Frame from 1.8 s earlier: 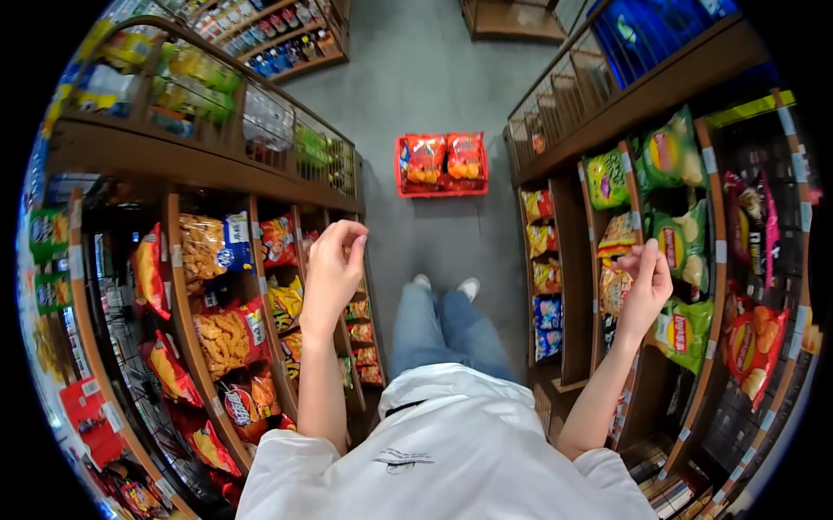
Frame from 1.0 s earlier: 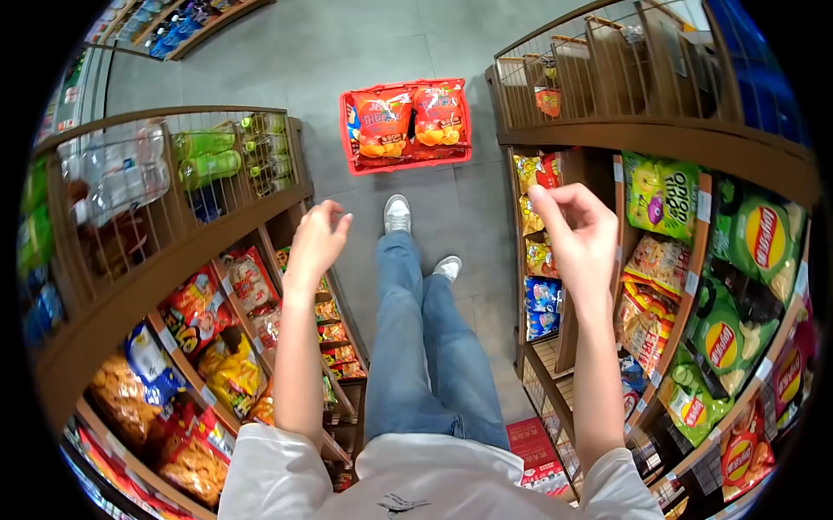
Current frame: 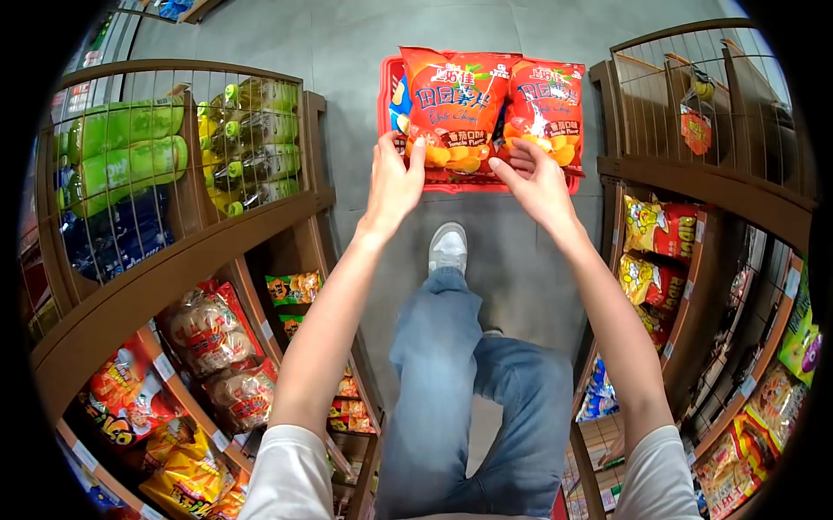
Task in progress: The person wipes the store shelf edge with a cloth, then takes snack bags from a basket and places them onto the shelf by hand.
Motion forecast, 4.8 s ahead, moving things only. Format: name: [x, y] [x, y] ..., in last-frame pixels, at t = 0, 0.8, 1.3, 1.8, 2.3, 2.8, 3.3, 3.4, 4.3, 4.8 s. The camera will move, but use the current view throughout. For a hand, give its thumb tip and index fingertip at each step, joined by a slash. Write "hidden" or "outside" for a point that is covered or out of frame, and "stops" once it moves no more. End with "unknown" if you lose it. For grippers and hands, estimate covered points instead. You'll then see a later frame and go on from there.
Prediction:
red potato chip bag: [454, 112] [456, 109] [559, 139] [682, 272] [677, 302] [660, 338] [610, 444] [611, 448] [629, 465] [634, 456]
left hand: [422, 141]/[393, 133] [414, 114]/[410, 110] [491, 102]/[480, 81] [675, 312]/[666, 250] [668, 319]/[673, 281] [631, 351]/[656, 310] [631, 427]/[650, 443] [633, 439]/[650, 453] [628, 457]/[646, 454] [629, 450]/[647, 442]
right hand: [493, 159]/[513, 143] [456, 142]/[489, 104] [571, 213]/[601, 140] [678, 319]/[693, 276] [671, 346]/[688, 305] [623, 372]/[665, 336] [607, 423]/[625, 428] [604, 432]/[618, 438] [615, 463]/[625, 464] [615, 469]/[622, 467]

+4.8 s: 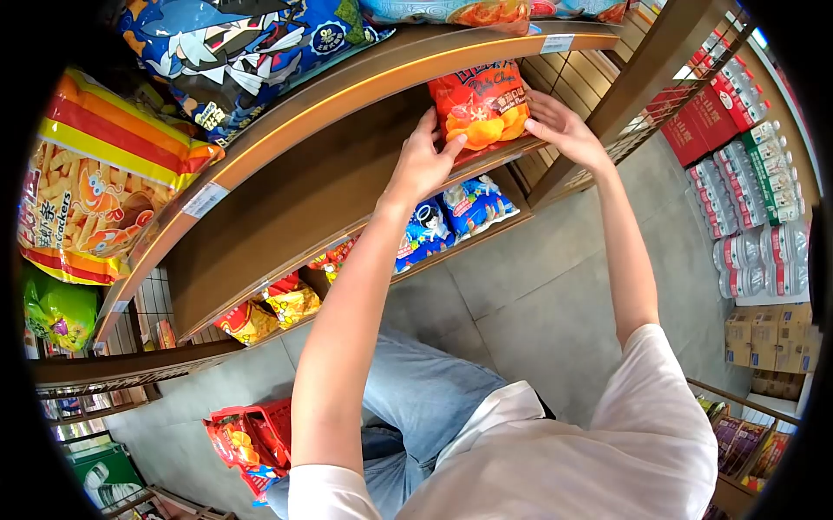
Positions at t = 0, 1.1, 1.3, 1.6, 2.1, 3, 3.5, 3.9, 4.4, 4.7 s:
red potato chip bag: [234, 439] [234, 439] [234, 439] [234, 439] [234, 439] [233, 444] [222, 418] [230, 415] [200, 374] [226, 331]
left hand: [465, 137]/[438, 104] [347, 279]/[348, 270] [279, 364]/[277, 357] [224, 420]/[225, 416] [262, 452]/[263, 453] [246, 463]/[253, 464] [237, 448]/[236, 449] [235, 439]/[231, 435] [215, 404]/[194, 393] [229, 368]/[209, 353]
right hand: [524, 125]/[527, 92] [415, 189]/[420, 210] [315, 275]/[338, 291] [232, 372]/[254, 375] [237, 432]/[243, 425] [241, 446]/[234, 420] [233, 431]/[227, 391] [247, 430]/[228, 404] [231, 407]/[206, 369] [253, 373]/[235, 344]

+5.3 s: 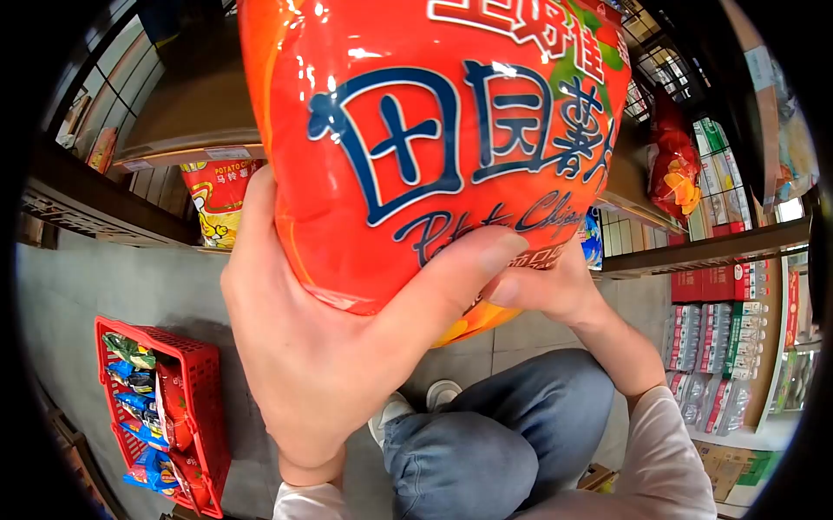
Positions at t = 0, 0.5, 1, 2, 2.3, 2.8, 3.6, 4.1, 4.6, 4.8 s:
red potato chip bag: [436, 149] [506, 159] [441, 214] [715, 217] [712, 219] [708, 208] [681, 165] [692, 179] stops
left hand: [484, 238]/[391, 141] [518, 293]/[418, 172] [448, 358]/[360, 247] [683, 211]/[683, 185] [687, 193]/[688, 169] [687, 188]/[683, 175] [649, 144]/[642, 104] [661, 145]/[651, 121] [676, 181]/[663, 145] [672, 164]/[664, 133]
right hand: [479, 295]/[459, 181] [514, 339]/[499, 207] [475, 371]/[471, 222] [723, 269]/[737, 227] [717, 253]/[726, 221] [705, 255]/[711, 221] [690, 204]/[690, 178] [709, 201]/[701, 173] [699, 203]/[695, 170] [708, 201]/[723, 183]

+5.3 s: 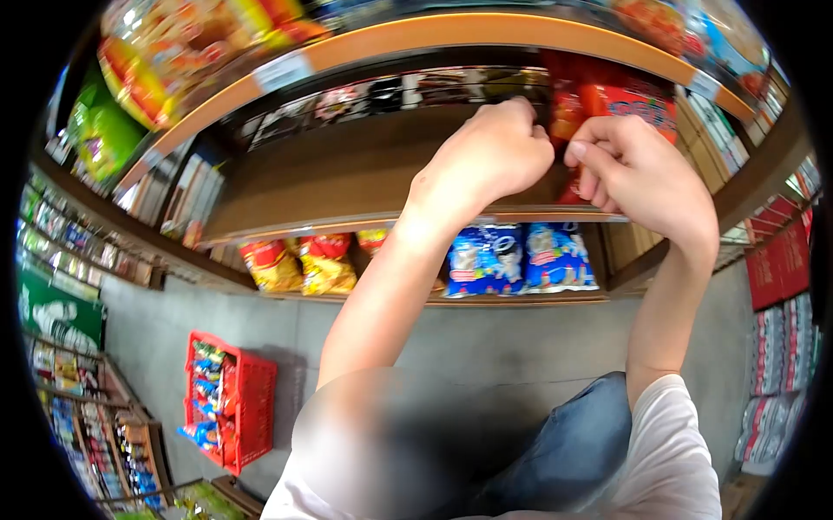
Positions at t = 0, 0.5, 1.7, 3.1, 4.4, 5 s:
red potato chip bag: [228, 439] [228, 439] [228, 439] [229, 440] [186, 410] [177, 343]
left hand: [531, 127]/[516, 115] [438, 156]/[439, 157] [253, 333]/[257, 329] [229, 459]/[222, 464] [159, 439]/[175, 433] [154, 364]/[152, 350]
right hand: [594, 147]/[590, 162] [475, 173]/[474, 182] [362, 180]/[382, 168] [225, 417]/[221, 412] [141, 359]/[143, 351] [162, 243]/[167, 265]

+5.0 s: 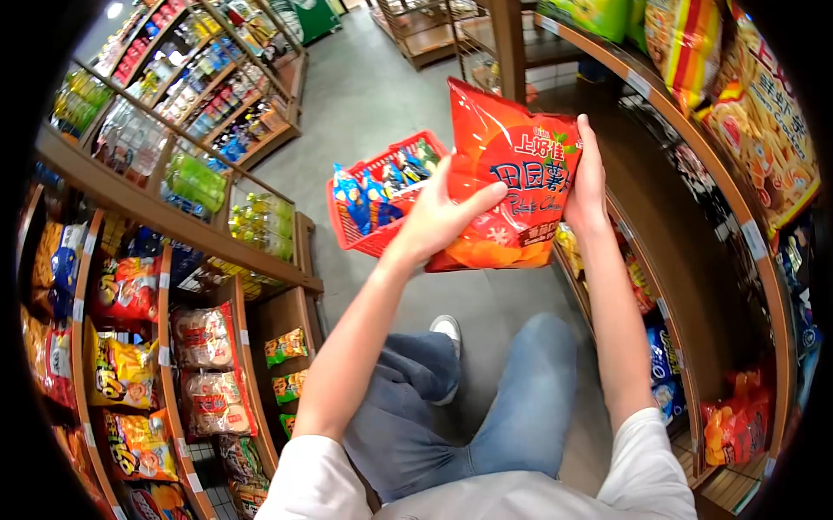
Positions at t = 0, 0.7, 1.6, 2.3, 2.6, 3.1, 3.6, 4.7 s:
red potato chip bag: [510, 182] [558, 227] [703, 327] [741, 321] [741, 318] [736, 312] stops
left hand: [501, 184]/[481, 156] [550, 214]/[530, 205] [680, 354]/[678, 276] [713, 326]/[735, 286] [721, 318]/[730, 284] [719, 302]/[719, 278] [671, 296]/[673, 287] [391, 220]/[388, 222]
right hand: [578, 123]/[552, 129] [583, 206]/[576, 201] [696, 353]/[695, 339] [735, 339]/[745, 335] [712, 350]/[734, 352] [707, 357]/[726, 354] [696, 306]/[698, 294] [451, 199]/[452, 189]

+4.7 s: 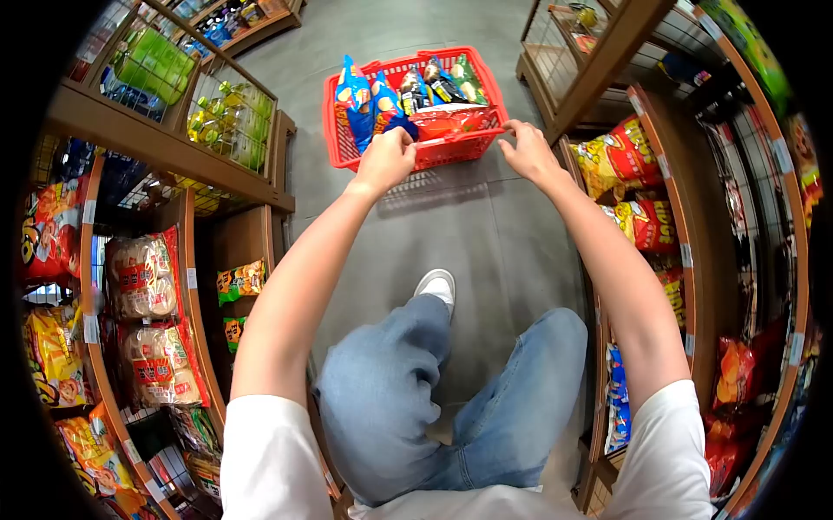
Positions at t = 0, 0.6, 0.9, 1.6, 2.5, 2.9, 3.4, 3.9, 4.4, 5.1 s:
red potato chip bag: [452, 122] [451, 121] [449, 123] [438, 107] [479, 105] [492, 105] [631, 132] [688, 184] [711, 284] [721, 412]
left hand: [415, 143]/[408, 145] [419, 127]/[411, 120] [409, 120]/[408, 120] [382, 99]/[368, 91] [479, 160]/[459, 116] [497, 147]/[481, 122] [620, 128]/[585, 131] [675, 175]/[645, 173] [692, 278]/[679, 256] [689, 425]/[708, 397]
right hand: [500, 139]/[502, 127] [489, 119]/[487, 100] [492, 116]/[488, 113] [478, 68]/[477, 65] [541, 52]/[536, 53] [541, 101]/[547, 89] [665, 159]/[633, 139] [707, 214]/[690, 189] [719, 319]/[701, 297] [705, 440]/[707, 433]

